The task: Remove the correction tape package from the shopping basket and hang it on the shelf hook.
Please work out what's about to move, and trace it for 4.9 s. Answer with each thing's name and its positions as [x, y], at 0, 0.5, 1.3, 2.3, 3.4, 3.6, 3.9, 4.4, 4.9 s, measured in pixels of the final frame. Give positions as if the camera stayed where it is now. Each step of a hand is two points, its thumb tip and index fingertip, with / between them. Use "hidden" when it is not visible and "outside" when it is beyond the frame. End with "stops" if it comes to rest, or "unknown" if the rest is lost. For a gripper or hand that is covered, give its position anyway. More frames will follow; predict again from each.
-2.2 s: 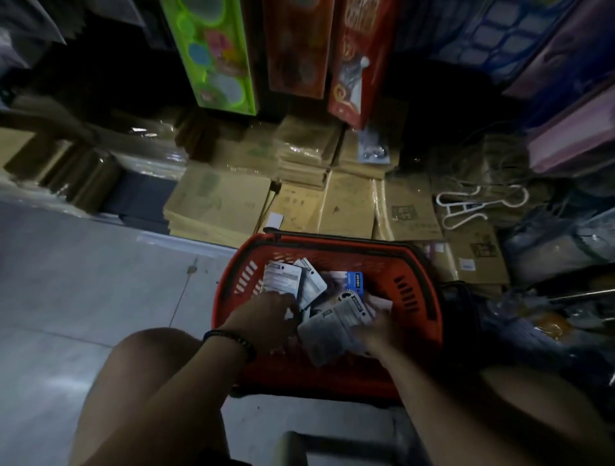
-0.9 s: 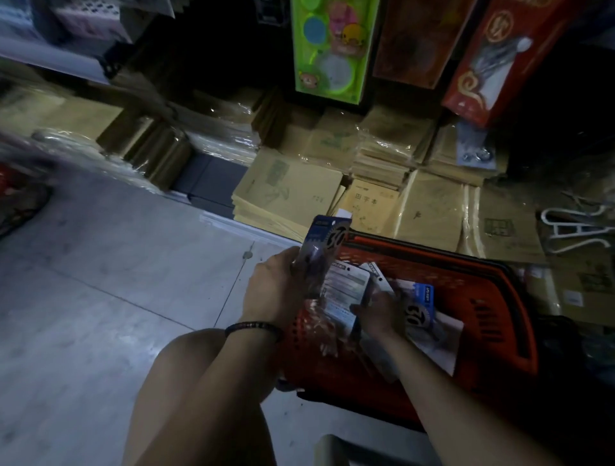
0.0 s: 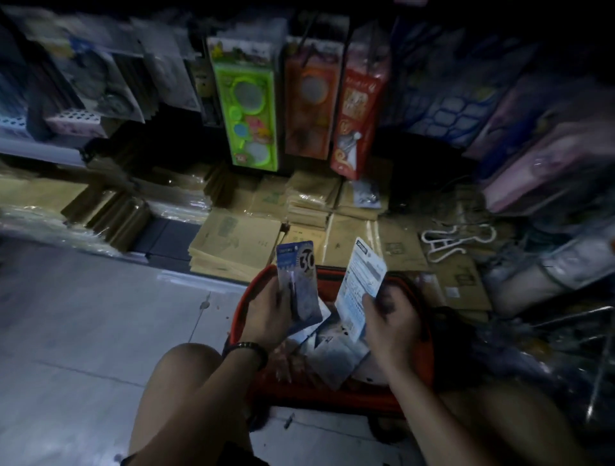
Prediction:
blue correction tape package: [300, 283] [393, 185] hidden hidden hidden hidden hidden hidden hidden
blue correction tape package: [359, 286] [420, 206] outside hidden hidden hidden hidden hidden hidden
left hand: [293, 279]/[295, 281] [397, 231]/[398, 204] outside unknown
right hand: [367, 298]/[368, 297] [432, 256]/[419, 217] unknown

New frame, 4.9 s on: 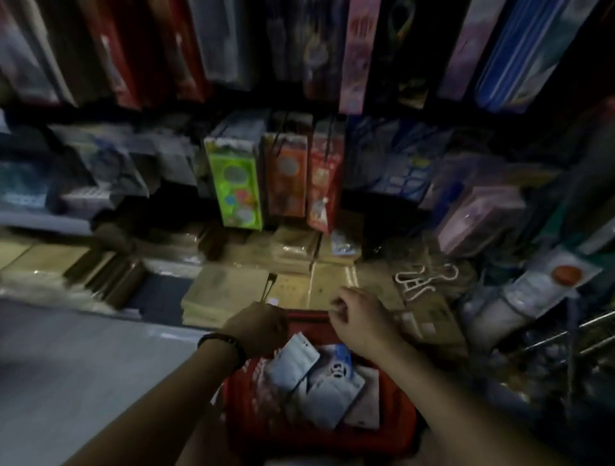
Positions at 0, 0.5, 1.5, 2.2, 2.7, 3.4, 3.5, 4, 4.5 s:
blue correction tape package: [293, 362] [291, 351] [311, 334] [304, 331] [302, 330] [320, 275] [317, 263] [383, 111] outside
blue correction tape package: [332, 399] [332, 399] [332, 399] [329, 405] [332, 384] [345, 290] [338, 271] [429, 140] outside
left hand: [287, 329]/[284, 330] [277, 358]/[274, 353] [308, 371]/[304, 334] [300, 350]/[294, 341] [301, 346]/[296, 340] [326, 302]/[324, 278] [334, 291]/[332, 268] [411, 166]/[394, 137] outside
right hand: [333, 312]/[332, 308] [312, 378]/[322, 375] [313, 331]/[312, 336] [330, 401]/[338, 399] [336, 372]/[335, 380] [349, 306]/[351, 309] [358, 305]/[354, 291] [411, 206]/[445, 98] outside

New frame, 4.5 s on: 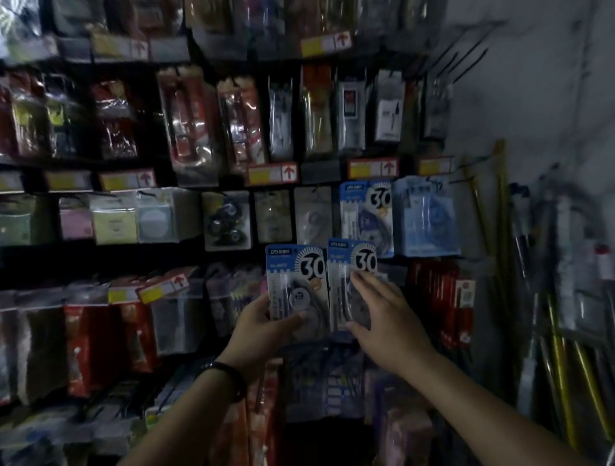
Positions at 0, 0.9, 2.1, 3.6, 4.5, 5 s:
blue correction tape package: [296, 291] [307, 248] [369, 230] [368, 214] stops
blue correction tape package: [353, 285] [365, 219] hidden hidden hidden hidden
left hand: [302, 320]/[300, 299] [310, 266]/[307, 249] [337, 264]/[334, 254] outside outside outside
right hand: [344, 318]/[353, 264] [366, 245]/[364, 200] [359, 252]/[366, 205] [327, 373]/[329, 360] outside outside

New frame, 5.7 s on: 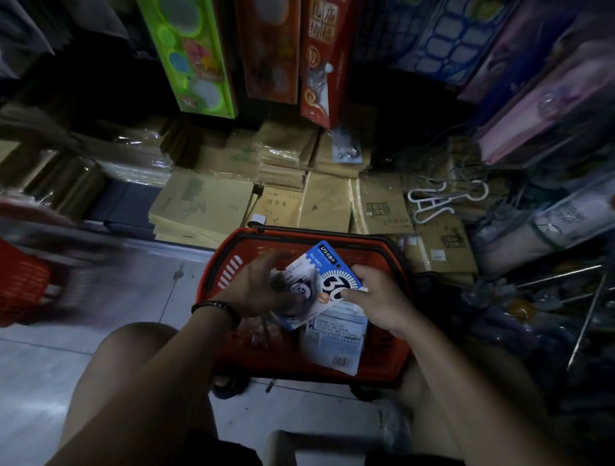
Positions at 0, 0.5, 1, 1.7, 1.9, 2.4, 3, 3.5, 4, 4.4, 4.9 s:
blue correction tape package: [312, 284] [282, 249] [329, 292] [276, 252] [279, 239] outside hidden hidden hidden hidden hidden
blue correction tape package: [336, 336] [353, 304] [345, 304] [313, 265] [324, 260] hidden hidden hidden hidden hidden hidden
left hand: [296, 298]/[293, 258] [282, 263]/[281, 248] [328, 320]/[325, 276] [305, 275]/[299, 257] [317, 272]/[307, 254] outside unknown
right hand: [341, 294]/[342, 290] [365, 280]/[371, 269] [349, 281]/[351, 279] [298, 312]/[314, 251] [302, 306]/[323, 238] [491, 59]/outside unknown

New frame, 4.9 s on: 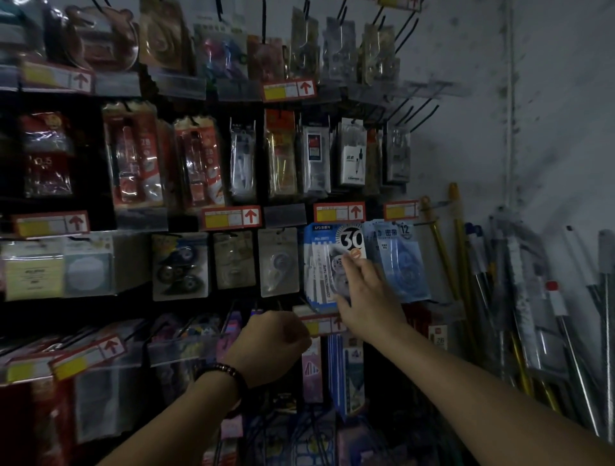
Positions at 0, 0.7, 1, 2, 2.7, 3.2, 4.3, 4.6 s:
left hand: [307, 334]/[307, 335] [271, 425]/[266, 425] outside outside outside outside outside outside
right hand: [334, 290]/[347, 250] [330, 318]/[342, 272] [285, 458]/[290, 435] outside outside outside outside outside

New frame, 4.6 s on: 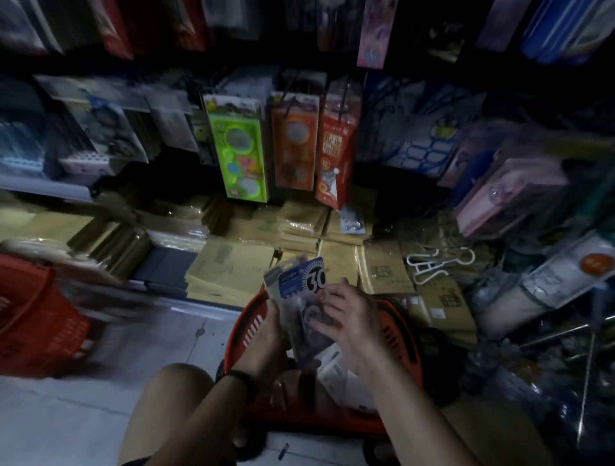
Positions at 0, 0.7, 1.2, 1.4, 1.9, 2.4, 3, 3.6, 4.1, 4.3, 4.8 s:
blue correction tape package: [307, 309] [452, 156] outside outside outside outside outside outside stops
beige correction tape package: [283, 283] [365, 114] outside outside outside outside outside outside outside outside outside
left hand: [291, 306]/[299, 305] [405, 153]/[391, 139] outside outside outside outside outside outside outside outside outside
right hand: [335, 283]/[323, 288] [389, 225]/[452, 101] outside outside unknown

